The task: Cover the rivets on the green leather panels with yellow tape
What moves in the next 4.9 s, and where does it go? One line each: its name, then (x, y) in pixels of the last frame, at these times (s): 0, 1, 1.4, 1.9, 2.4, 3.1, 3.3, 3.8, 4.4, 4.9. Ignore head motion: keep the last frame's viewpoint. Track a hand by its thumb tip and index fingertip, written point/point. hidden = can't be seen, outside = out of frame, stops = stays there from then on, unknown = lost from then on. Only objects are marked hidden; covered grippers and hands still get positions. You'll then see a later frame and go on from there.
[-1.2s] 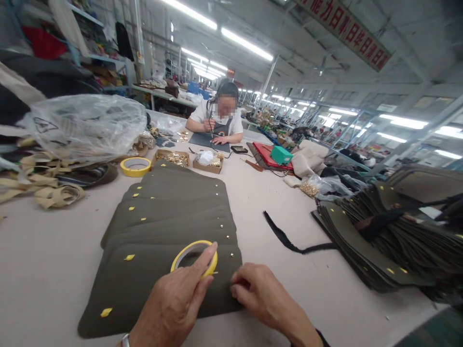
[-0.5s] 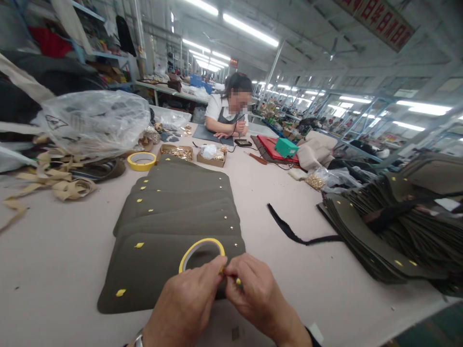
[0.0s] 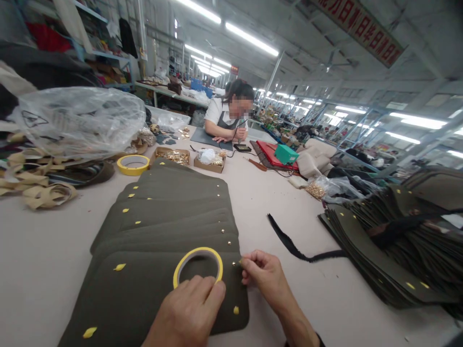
yellow tape roll: (198, 271) (196, 276) (194, 269) (188, 293) (183, 296) (181, 260) (180, 268) (182, 270) (181, 270) (191, 270)
green leather panel: (156, 301) (156, 301) (156, 301) (156, 301) (156, 301) (148, 317) outside outside stops
left hand: (211, 301)/(220, 304) (208, 303)/(214, 309) (205, 295)/(216, 296) (208, 311)/(219, 274) (201, 312)/(212, 309) (197, 283)/(202, 281) (199, 291)/(204, 286) (204, 289)/(206, 286) (204, 285)/(206, 280) (209, 287)/(217, 275)
right hand: (239, 261)/(238, 267) (237, 269)/(231, 273) (240, 274)/(234, 285) (227, 307)/(211, 306) (222, 310)/(213, 318) (234, 266)/(236, 270) (235, 273)/(236, 276) (237, 281)/(233, 282) (236, 282)/(233, 290) (241, 275)/(235, 279)

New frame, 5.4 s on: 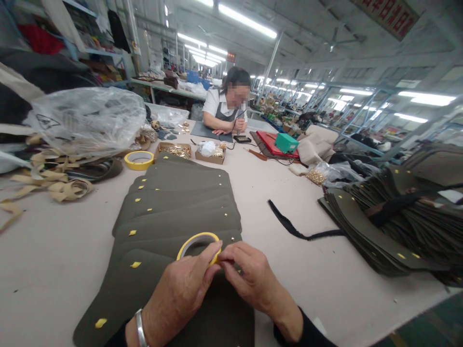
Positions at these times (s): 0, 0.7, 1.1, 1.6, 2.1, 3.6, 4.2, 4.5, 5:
yellow tape roll: (198, 252) (200, 245) (201, 246) (201, 247) (175, 226) (199, 243) (199, 242) stops
left hand: (215, 268)/(220, 246) (216, 260)/(221, 263) (213, 269)/(218, 269) (213, 268)/(218, 270) (192, 237)/(197, 230) (212, 259)/(218, 263) (208, 260)/(215, 262) (210, 257)/(216, 259) (213, 252)/(221, 249)
right hand: (226, 263)/(217, 263) (237, 236)/(237, 242) (234, 238)/(231, 243) (236, 240)/(231, 243) (236, 246)/(233, 250) (238, 246)/(237, 250) (235, 247)/(230, 248) (237, 250)/(232, 254) (235, 256)/(236, 266)

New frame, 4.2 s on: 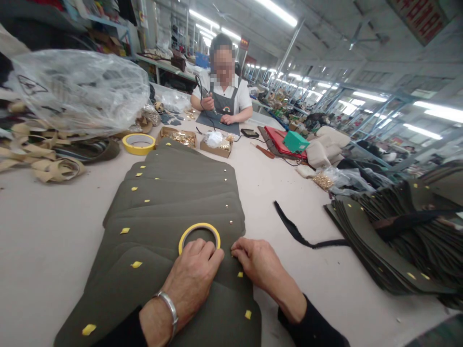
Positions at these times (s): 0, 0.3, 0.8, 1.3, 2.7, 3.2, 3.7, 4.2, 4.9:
yellow tape roll: (200, 242) (199, 243) (202, 242) (209, 251) (204, 240) (201, 239) (197, 238) (202, 240) (205, 230)
left hand: (208, 263)/(216, 266) (211, 260)/(217, 263) (216, 258)/(225, 255) (225, 267)/(233, 242) (215, 261)/(220, 265) unknown
right hand: (238, 251)/(233, 251) (241, 255)/(235, 258) (238, 261)/(239, 273) (235, 265)/(226, 269) (236, 234)/(231, 232) (236, 240)/(227, 238) (237, 253)/(228, 260) (229, 251)/(220, 250) (234, 232)/(233, 237)

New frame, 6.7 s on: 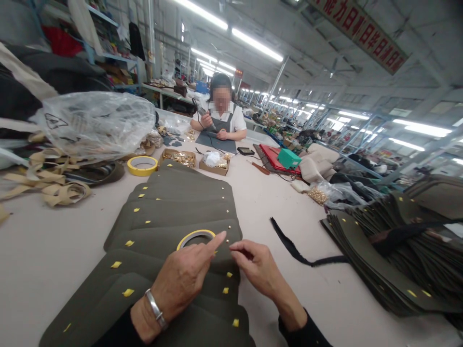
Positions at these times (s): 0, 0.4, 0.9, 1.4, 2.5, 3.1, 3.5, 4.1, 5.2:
yellow tape roll: (197, 246) (201, 247) (200, 247) (199, 249) (194, 252) (201, 250) (201, 248) (207, 250) (200, 245)
left hand: (211, 255)/(222, 237) (214, 261)/(223, 238) (215, 258)/(219, 266) (210, 267)/(216, 271) (212, 262)/(215, 267) (216, 263)/(221, 239) (216, 264)/(221, 256) (219, 266)/(224, 267) (215, 259)/(218, 264)
right hand: (236, 255)/(228, 256) (224, 259)/(216, 262) (228, 251)/(227, 257) (229, 240)/(227, 246) (231, 246)/(225, 250) (226, 258)/(218, 258) (228, 259)/(221, 265) (240, 244)/(239, 248) (238, 264)/(233, 260)

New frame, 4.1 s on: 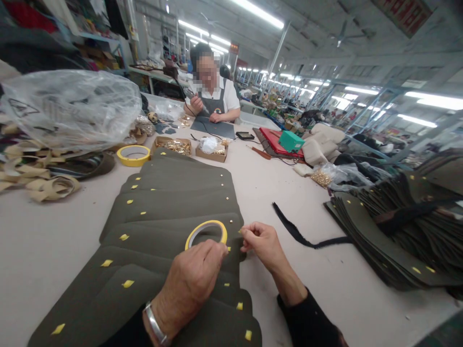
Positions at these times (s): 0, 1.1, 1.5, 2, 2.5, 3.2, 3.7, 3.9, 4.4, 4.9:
yellow tape roll: (206, 239) (199, 234) (200, 234) (205, 233) (215, 234) (205, 224) (204, 230) (204, 230) (204, 229) (180, 212)
left hand: (219, 254)/(224, 255) (215, 247)/(219, 251) (217, 249)/(219, 253) (218, 250)/(229, 241) (228, 246)/(232, 223) (224, 235)/(226, 239) (216, 247)/(221, 249) (215, 247)/(220, 249) (215, 246)/(221, 248) (195, 217)/(201, 213)
right hand: (240, 231)/(240, 235) (239, 250)/(234, 247) (240, 254)/(235, 258) (238, 250)/(235, 257) (239, 245)/(232, 244) (231, 230)/(229, 234) (233, 222)/(230, 226) (233, 221)/(229, 225) (233, 225)/(227, 226) (240, 217)/(235, 215)

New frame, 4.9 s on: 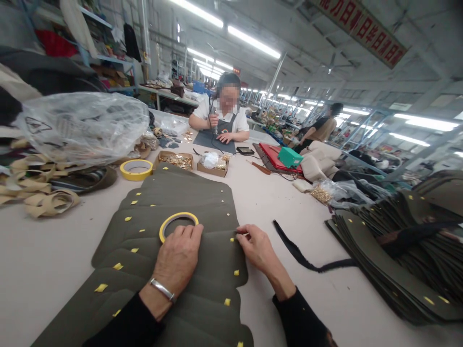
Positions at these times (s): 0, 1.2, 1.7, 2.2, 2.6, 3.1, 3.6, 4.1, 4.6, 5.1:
yellow tape roll: (179, 229) (209, 244) (212, 244) (202, 238) (202, 237) (201, 238) (209, 240) (210, 233) (209, 226) (204, 228)
left hand: (194, 236)/(200, 231) (222, 259)/(230, 245) (227, 256)/(231, 258) (216, 254)/(219, 257) (214, 251)/(218, 255) (214, 250)/(218, 255) (222, 249)/(231, 227) (226, 243)/(230, 222) (223, 232)/(227, 237) (216, 239)/(219, 243)
right hand: (240, 235)/(235, 233) (233, 256)/(226, 262) (241, 239)/(241, 245) (241, 243)/(237, 247) (249, 238)/(245, 238) (239, 240)/(235, 245) (245, 238)/(238, 232) (237, 245)/(226, 240) (234, 235)/(229, 239) (235, 216)/(234, 222)

